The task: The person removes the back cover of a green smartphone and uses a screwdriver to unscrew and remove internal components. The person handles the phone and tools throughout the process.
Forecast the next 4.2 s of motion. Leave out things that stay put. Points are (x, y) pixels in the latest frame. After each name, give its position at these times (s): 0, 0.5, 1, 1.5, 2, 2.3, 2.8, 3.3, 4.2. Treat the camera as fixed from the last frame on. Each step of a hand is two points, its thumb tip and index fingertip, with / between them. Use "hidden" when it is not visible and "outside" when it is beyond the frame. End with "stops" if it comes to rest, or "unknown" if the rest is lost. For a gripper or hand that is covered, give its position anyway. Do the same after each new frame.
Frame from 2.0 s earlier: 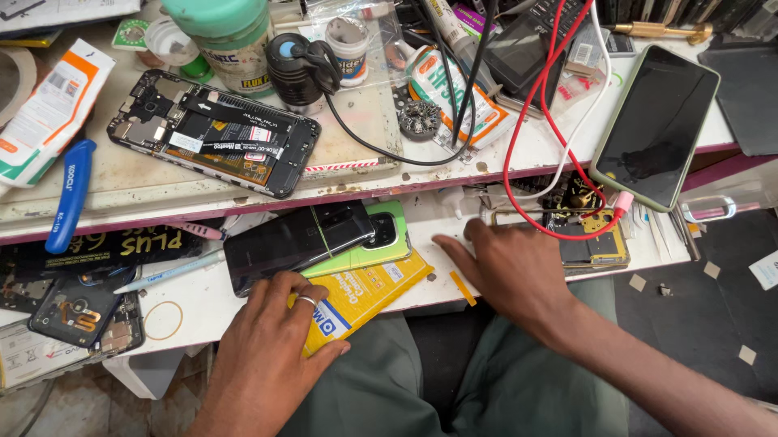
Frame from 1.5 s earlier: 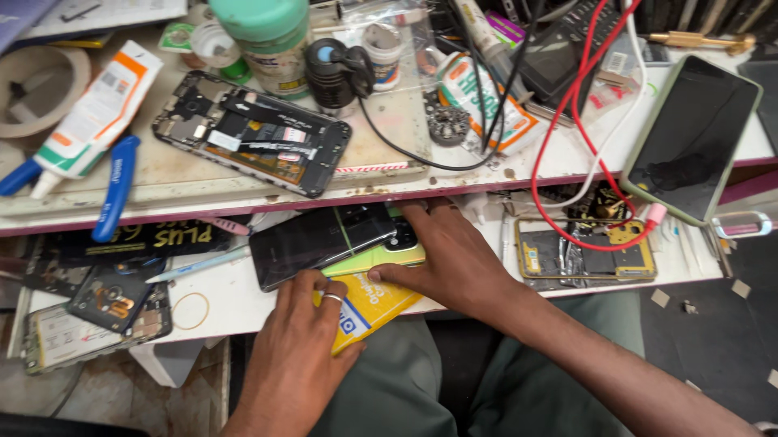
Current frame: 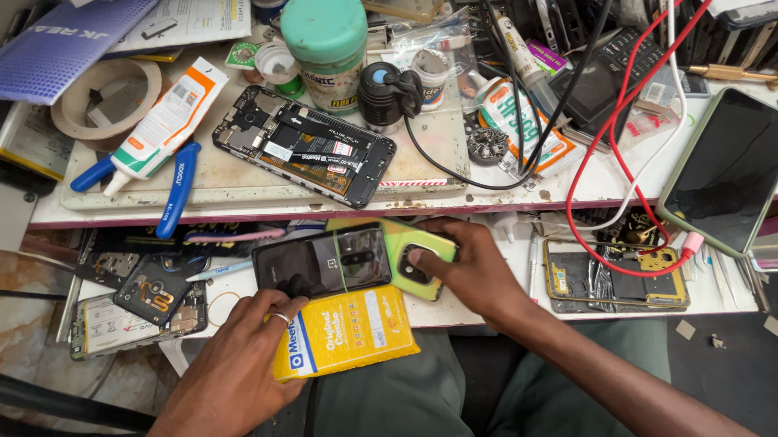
green smartphone body: (401, 255) (486, 280) (522, 311) (523, 312) (505, 353) (507, 399) (451, 366) (437, 365) (436, 378)
green phone back cover: (401, 255) (486, 280) (522, 311) (523, 312) (505, 353) (507, 399) (451, 366) (437, 365) (436, 378)
yellow Meetoo package: (345, 331) (348, 297) (351, 293) (318, 261) (365, 353) stops
black OnePlus phone: (322, 262) (299, 250) (297, 250) (367, 239) (319, 366) stops
white workbench drawer: (413, 277) (413, 277) (413, 277) (413, 277) (413, 277) (413, 277) (415, 278) (474, 332) (447, 348)
thin green rubber band: hidden hidden (525, 316) (525, 315) (519, 357) (498, 356) (456, 354) (438, 347) (441, 357)
left hand: (295, 377)/(297, 299) (311, 352)/(291, 269) (322, 354)/(293, 276) (358, 298)/(280, 246) (460, 388)/(416, 308) (489, 408)/(492, 343) (467, 379)/(454, 329) (452, 365)/(448, 319) (392, 330)/(461, 316)
right hand: (409, 255)/(407, 237) (548, 283)/(524, 272) (583, 321)/(575, 313) (580, 325)/(570, 309) (565, 345)/(556, 329) (571, 324)/(517, 347) (503, 422)/(490, 330) outside/(487, 396) (576, 362)/(571, 357)

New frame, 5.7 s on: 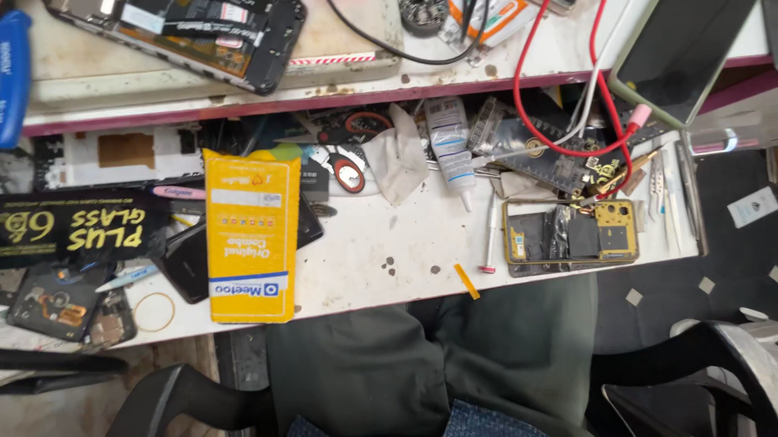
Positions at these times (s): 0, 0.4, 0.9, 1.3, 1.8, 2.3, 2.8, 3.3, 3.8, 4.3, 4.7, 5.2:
green smartphone body: hidden (295, 321) (414, 318) (423, 331) (419, 324) (441, 360) (355, 294) (377, 298) (382, 296) (373, 286) (368, 285) (371, 290)
green phone back cover: hidden (301, 319) (408, 313) (419, 323) (411, 314) (432, 345) (357, 285) (383, 286) (389, 286) (373, 278) (367, 276) (372, 282)
thin green rubber band: hidden hidden (409, 293) (418, 308) (454, 289) (507, 251) (479, 231) (444, 210) (425, 211) stops
left hand: (167, 228)/(321, 195) (262, 234)/(387, 221) (352, 249)/(448, 260) (379, 260)/(445, 266) (368, 241)/(460, 274) (426, 277)/(494, 335) (306, 214)/(380, 242) (337, 216)/(410, 244) (336, 218)/(416, 238) (287, 214)/(408, 213) (280, 214)/(408, 213) (284, 216)/(424, 224)
right hand: (528, 235)/(527, 226) (585, 202)/(584, 192) (453, 309)/(445, 275) (447, 320)/(452, 303) (501, 270)/(497, 272) (525, 247)/(522, 241) (494, 238)/(486, 224) (454, 222)/(455, 208) (471, 205)/(456, 182) (503, 249)/(508, 329) (598, 207)/(563, 347) (620, 206)/(559, 351)

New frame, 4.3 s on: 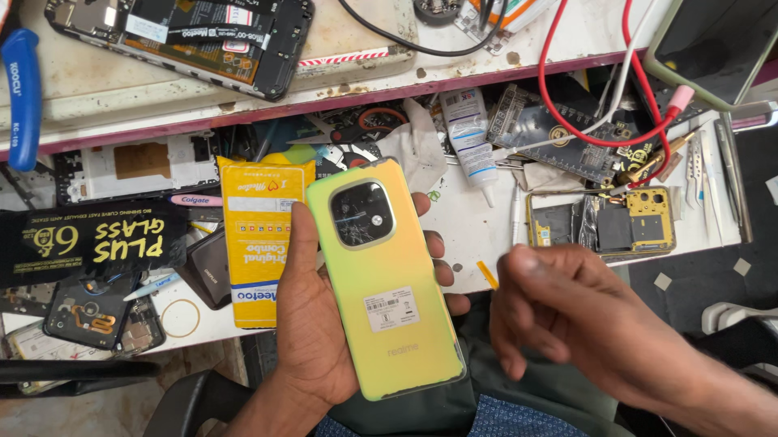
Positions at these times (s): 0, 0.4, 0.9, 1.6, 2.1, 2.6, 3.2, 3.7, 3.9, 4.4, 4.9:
green smartphone body: (384, 279) (378, 278) (382, 284) (427, 298) (377, 274) (247, 231) (304, 247) (303, 244) (303, 245) (357, 261) (437, 289)
green phone back cover: (384, 279) (378, 278) (383, 284) (394, 309) (492, 246) (433, 252) (484, 221) stops
silver screwdriver with red cap: (513, 218) (513, 218) (513, 218) (513, 218) (513, 218) (513, 218) (513, 218) (514, 244) (510, 238) (525, 248) (568, 275)
left hand: (290, 205)/(419, 200) (282, 206)/(419, 200) (287, 208)/(436, 212) (307, 215)/(449, 222) (297, 231)/(407, 221) (101, 201)/(265, 157) (185, 195)/(331, 170) (191, 190)/(335, 170) (190, 188)/(335, 167) (262, 190)/(389, 190) (345, 191)/(476, 213)
right hand: (523, 236)/(528, 321) (633, 191)/(592, 346) (659, 189)/(588, 350) (648, 227)/(525, 332) (521, 305)/(493, 275) (484, 292)/(450, 248) (551, 253)/(519, 242) (545, 251)/(500, 239) (532, 267)/(511, 247) (578, 243)/(581, 169) (599, 262)/(667, 248)

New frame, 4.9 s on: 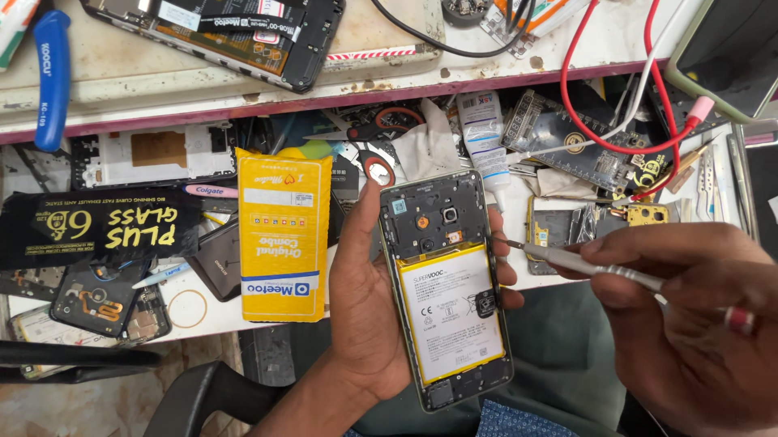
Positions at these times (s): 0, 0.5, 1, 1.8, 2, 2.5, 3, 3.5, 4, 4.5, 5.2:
green smartphone body: (446, 289) (446, 290) (444, 293) (417, 284) (415, 281) (441, 291) (446, 291) (446, 295) (445, 294) stops
silver screwdriver with red cap: (614, 274) (592, 263) (604, 244) (620, 228) (625, 224) (639, 211) (611, 220) (600, 206) (592, 204) (607, 193) (593, 200)
left hand: (357, 186)/(489, 214) (370, 193)/(485, 220) (382, 200)/(478, 230) (351, 189)/(441, 211) (348, 188)/(445, 211) (368, 195)/(479, 222) (381, 201)/(486, 224) (380, 195)/(480, 227) (376, 197)/(477, 228) stops
right hand: (612, 268)/(682, 257) (587, 267)/(656, 252) (539, 259)/(591, 242) (517, 404)/(523, 388) (568, 330)/(596, 320) (558, 253)/(607, 240) (549, 260)/(595, 247) (542, 250)/(572, 201) (548, 251)/(569, 191) (541, 242)/(556, 183) (545, 237)/(573, 197)

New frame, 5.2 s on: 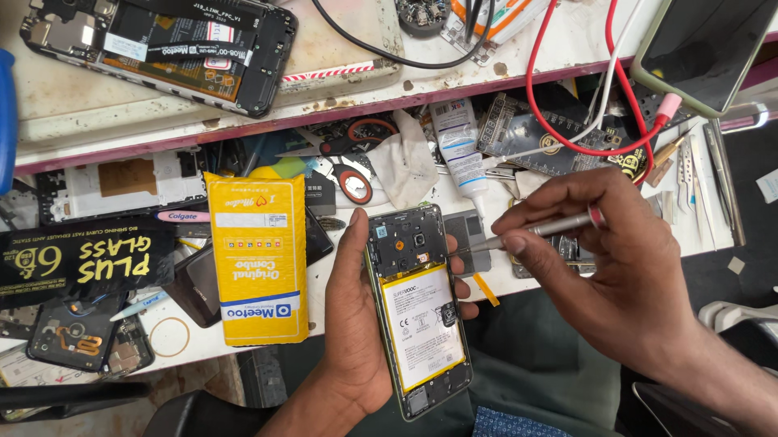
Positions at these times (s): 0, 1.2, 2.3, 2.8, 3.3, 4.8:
green smartphone body: (418, 311) (416, 310) (414, 309) (396, 305) (421, 317) (421, 318)
silver screwdriver with red cap: (530, 233) (522, 240) (527, 241) (523, 227) (497, 237) (521, 240)
left hand: (350, 215)/(448, 241) (347, 216)/(444, 244) (345, 215)/(444, 240) (337, 215)/(414, 239) (366, 226)/(450, 247) (365, 223)/(448, 250)
right hand: (520, 246)/(544, 204) (510, 253)/(532, 221) (518, 253)/(542, 220) (512, 235)/(537, 204) (491, 246)/(506, 220) (500, 251)/(535, 227)

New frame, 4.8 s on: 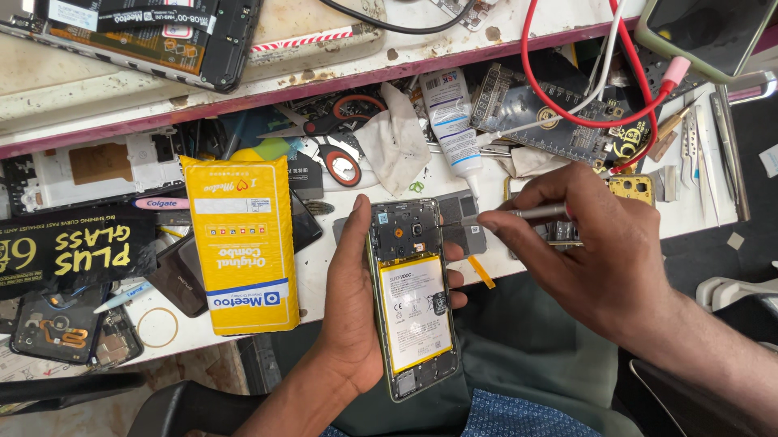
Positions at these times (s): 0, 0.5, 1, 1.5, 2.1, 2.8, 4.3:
silver screwdriver with red cap: (517, 215) (517, 207) (516, 214) (516, 206) (521, 208) (532, 204) (531, 213)
right hand: (494, 227)/(531, 201) (500, 216)/(532, 188) (501, 237)/(524, 214) (500, 215)/(538, 181) (512, 222)/(542, 190) (515, 213)/(547, 183) (512, 218)/(554, 190)

